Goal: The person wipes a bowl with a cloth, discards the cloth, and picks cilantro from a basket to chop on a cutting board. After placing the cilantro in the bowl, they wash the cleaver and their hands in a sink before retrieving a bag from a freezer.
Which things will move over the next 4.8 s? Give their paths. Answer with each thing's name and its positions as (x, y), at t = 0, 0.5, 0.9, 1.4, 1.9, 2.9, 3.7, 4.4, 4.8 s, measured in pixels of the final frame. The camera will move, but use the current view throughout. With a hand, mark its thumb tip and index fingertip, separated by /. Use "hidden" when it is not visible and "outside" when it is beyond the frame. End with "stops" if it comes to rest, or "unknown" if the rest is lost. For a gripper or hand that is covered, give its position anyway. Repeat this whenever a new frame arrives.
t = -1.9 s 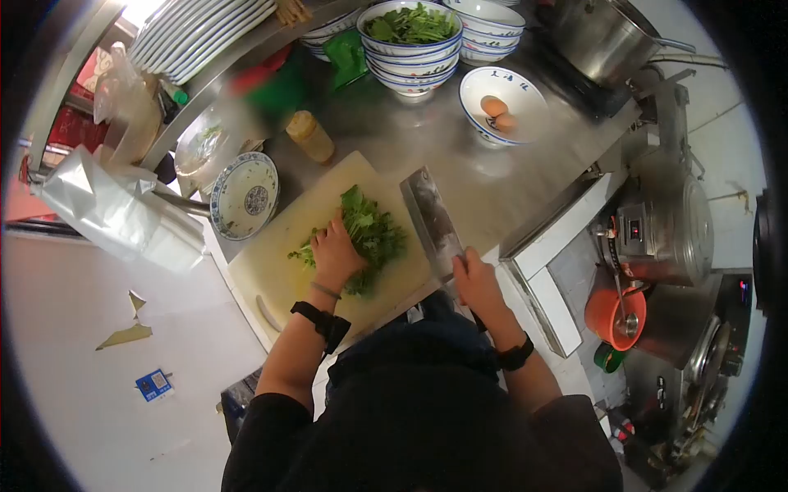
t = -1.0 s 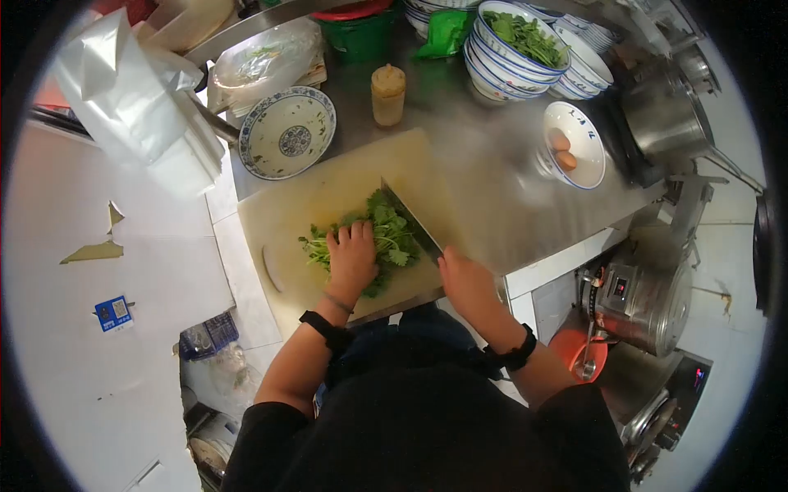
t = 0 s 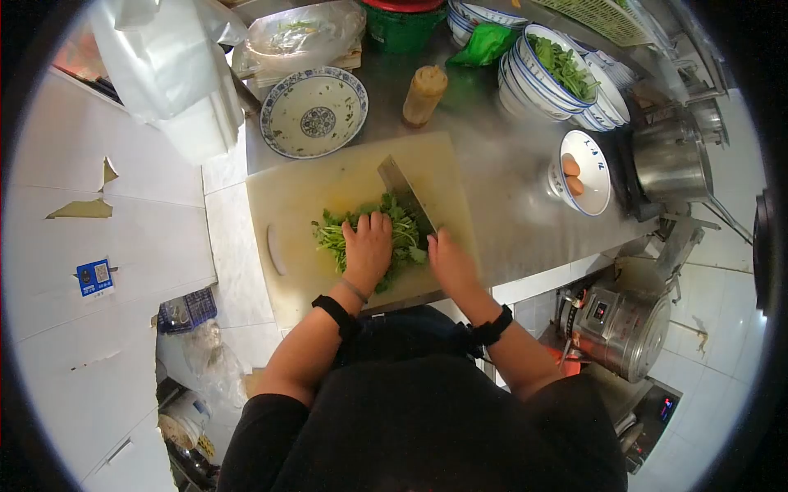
steel cleaver: (409, 202) (431, 223) (414, 215) (421, 216) (412, 200) (409, 214) (405, 233) (404, 242) (385, 219)
left hand: (380, 234)/(381, 215) (385, 276)/(371, 211) (375, 260)/(372, 218) (378, 266)/(370, 217) (378, 273)/(364, 213) (373, 274)/(353, 215) (361, 261)/(356, 227) stops
right hand: (430, 238)/(439, 240) (461, 263)/(471, 266) (432, 251)/(442, 254) (448, 249)/(459, 250) (436, 232)/(444, 233) (436, 246)/(446, 247) (426, 263)/(436, 264) (432, 276)/(445, 277) (405, 254)/(417, 255)

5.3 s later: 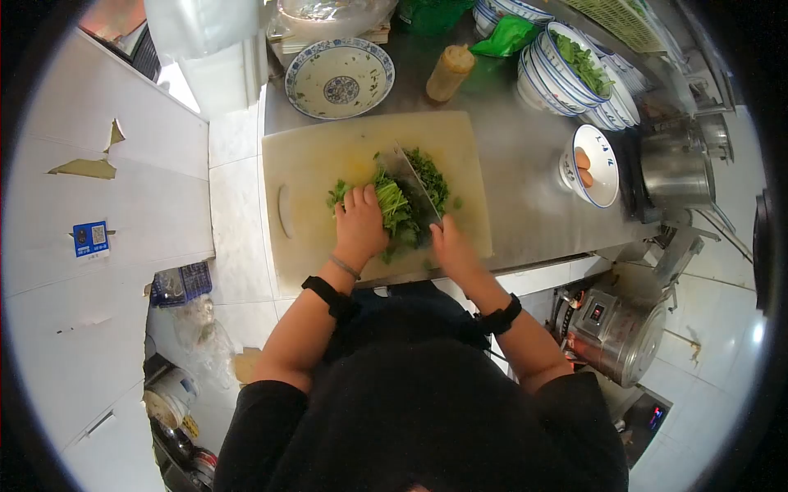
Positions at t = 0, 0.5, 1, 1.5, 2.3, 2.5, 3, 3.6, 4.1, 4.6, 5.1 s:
steel cleaver: (412, 192) (411, 201) (405, 190) (399, 182) (410, 184) (407, 194) (391, 189) (390, 183) (391, 198) (381, 187) (380, 177)
left hand: (376, 227)/(366, 186) (375, 228)/(364, 185) (372, 223)/(365, 189) (374, 224)/(365, 190) (389, 237)/(372, 193) (378, 222)/(375, 197) (376, 216)/(374, 201) (375, 217)/(373, 201) (366, 208)/(360, 196) stops
right hand: (433, 224)/(441, 228) (439, 234)/(451, 235) (427, 224)/(438, 227) (419, 215)/(429, 217) (437, 226)/(450, 230) (434, 231)/(446, 235) (410, 223)/(422, 225) (411, 215)/(420, 216) (419, 229)/(433, 232) (403, 222)/(416, 224) (401, 214)/(413, 215)

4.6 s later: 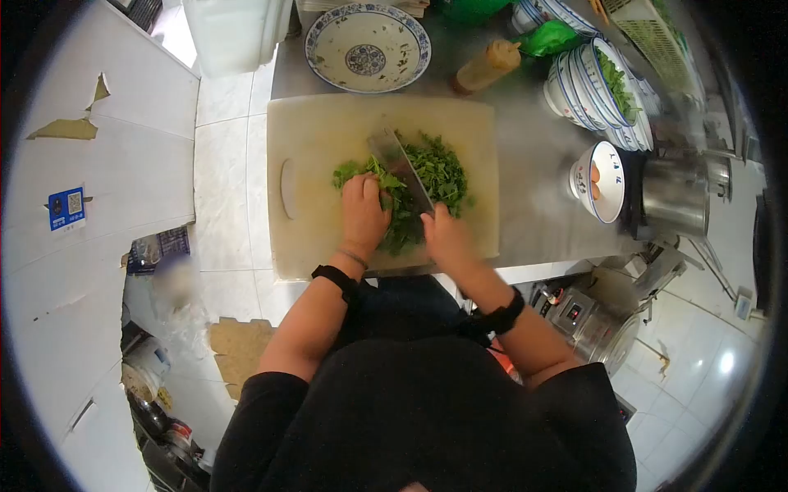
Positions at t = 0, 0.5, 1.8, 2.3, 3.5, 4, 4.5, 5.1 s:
steel cleaver: (403, 175) (401, 164) (410, 199) (420, 182) (397, 198) (386, 183) (396, 190) (469, 175)
left hand: (381, 199)/(378, 184) (381, 195)/(378, 180) (374, 189)/(369, 183) (373, 194)/(370, 183) (374, 205)/(374, 200) (373, 201)/(371, 198) (373, 203)/(371, 201) (421, 269)/(434, 253)
right hand: (423, 217)/(434, 219) (421, 207)/(431, 208) (425, 239)/(437, 239) (446, 233)/(457, 232) (422, 242)/(436, 244) (408, 225)/(420, 224) (415, 237)/(425, 235) (484, 221)/(490, 225)

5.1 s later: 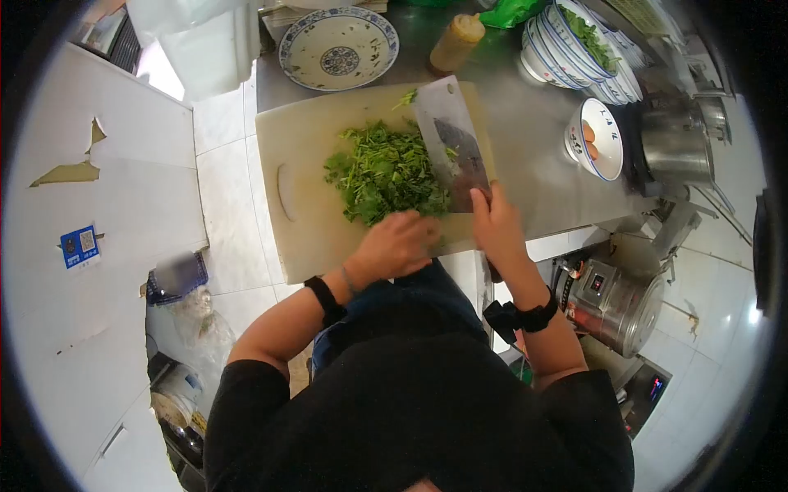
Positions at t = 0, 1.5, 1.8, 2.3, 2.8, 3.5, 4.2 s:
steel cleaver: (453, 148) (375, 178) (384, 190) (386, 176) (375, 189) (370, 181) (394, 180)
left hand: (423, 250)/(433, 231) (361, 210)/(359, 201) (361, 212)/(359, 204) (350, 192)/(340, 182) (347, 208)/(344, 198) (344, 221)/(352, 210) (317, 216)/(314, 205)
right hand: (476, 190)/(484, 194) (402, 217)/(418, 213) (411, 224)/(425, 221) (416, 213)/(428, 211) (408, 229)/(422, 229) (400, 221)/(413, 219) (425, 223)/(437, 223)

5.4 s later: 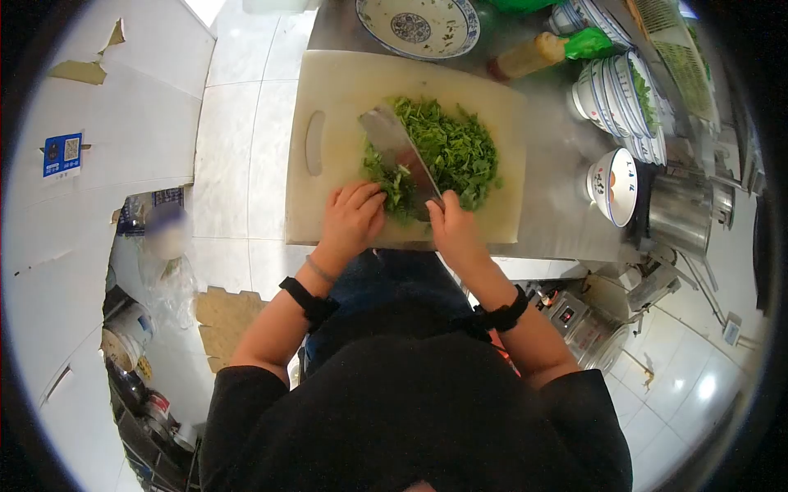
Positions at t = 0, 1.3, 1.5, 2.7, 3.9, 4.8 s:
steel cleaver: (401, 160) (394, 167) (386, 169) (394, 157) (376, 160) (384, 142)
left hand: (376, 210)/(383, 197) (365, 188)/(364, 182) (353, 191)/(355, 182) (366, 186)/(367, 179) (351, 181)/(343, 178) (353, 186)/(347, 182)
right hand: (428, 206)/(441, 203) (425, 217)/(439, 220) (416, 218)/(429, 219) (408, 199)/(417, 202) (399, 208)/(412, 209) (405, 198)/(417, 200)

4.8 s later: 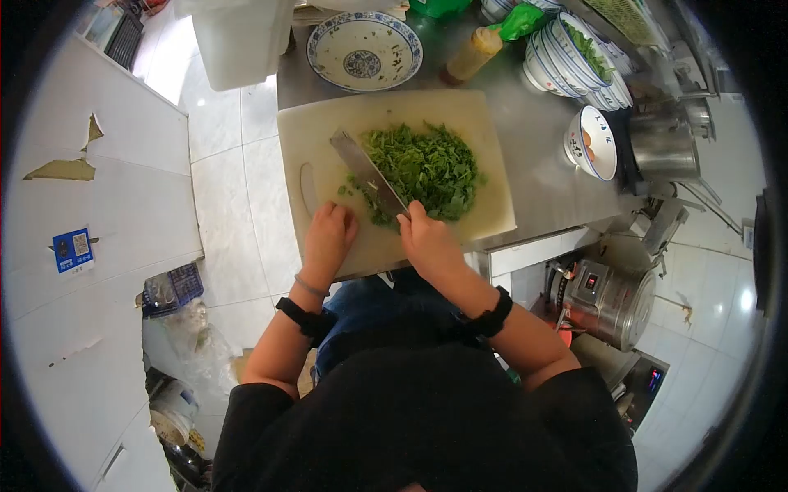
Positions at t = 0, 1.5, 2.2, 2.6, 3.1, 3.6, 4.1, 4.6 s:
steel cleaver: (368, 176) (505, 171) (438, 141) (456, 137) (433, 56) (435, 83) (524, 168) (482, 179)
bunch of cilantro: (419, 172) (419, 172) (408, 172) (411, 167) (416, 83) (418, 168) stops
left hand: (353, 221)/(347, 219) (342, 105)/(347, 108) (462, 183)/(446, 140) (486, 202)/(491, 169) (460, 112)/(476, 96) (367, 49)/(378, 38) (418, 62)/(421, 44) (444, 226)/(431, 166)
right hand: (399, 219)/(411, 218) (522, 193)/(519, 208) (464, 184)/(462, 193) (479, 176)/(475, 186) (469, 110)/(454, 120) (464, 102)/(455, 115) (542, 194)/(537, 207) (503, 205)/(501, 220)

